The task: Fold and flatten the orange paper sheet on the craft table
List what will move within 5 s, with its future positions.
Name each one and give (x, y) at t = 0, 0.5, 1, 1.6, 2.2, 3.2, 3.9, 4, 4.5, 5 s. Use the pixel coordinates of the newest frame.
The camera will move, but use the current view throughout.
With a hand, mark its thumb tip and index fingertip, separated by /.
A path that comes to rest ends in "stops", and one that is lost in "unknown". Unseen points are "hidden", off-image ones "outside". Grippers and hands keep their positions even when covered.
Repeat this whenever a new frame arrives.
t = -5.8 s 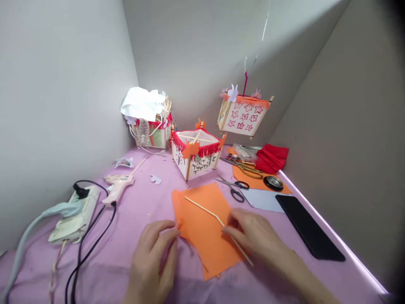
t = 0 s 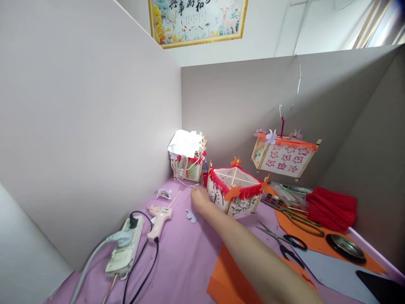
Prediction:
orange paper sheet: (237, 280) (237, 280) (237, 280) (235, 285) (236, 297) outside (252, 293) (247, 290) (283, 299) (356, 278)

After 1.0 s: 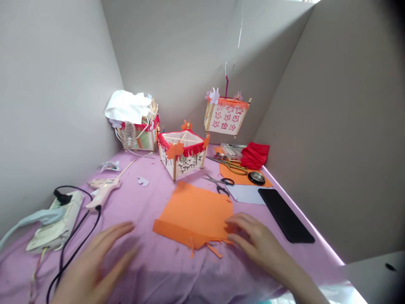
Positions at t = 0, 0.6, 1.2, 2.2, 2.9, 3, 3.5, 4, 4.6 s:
orange paper sheet: (195, 215) (183, 221) (185, 228) (190, 231) (193, 222) (191, 221) (211, 217) (251, 192) (244, 186)
thin orange paper offcut: hidden hidden hidden hidden hidden (182, 257) (182, 257) (182, 257) (202, 210)
right hand: (232, 234)/(227, 230) (222, 219)/(219, 220) (187, 195)/(187, 197) (213, 208)/(210, 212) (161, 226)/(169, 233) (167, 222)/(172, 229) (194, 198)/(202, 204) (254, 164)/(250, 168) (251, 159)/(252, 168)

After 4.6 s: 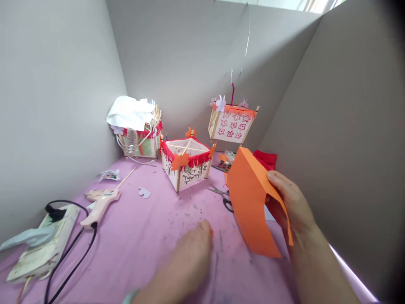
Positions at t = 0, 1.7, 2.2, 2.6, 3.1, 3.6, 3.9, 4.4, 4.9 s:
orange paper sheet: (254, 201) (172, 270) (178, 259) (184, 250) (190, 241) (180, 225) (183, 223) (175, 231) (175, 231)
right hand: (267, 175)/(268, 185) (188, 242)/(192, 253) (201, 224)/(201, 227) (237, 209)/(235, 214) (224, 228)/(227, 229) (197, 226)/(195, 218) (179, 272)/(170, 253) (201, 268)/(186, 247) (194, 250)/(188, 234)

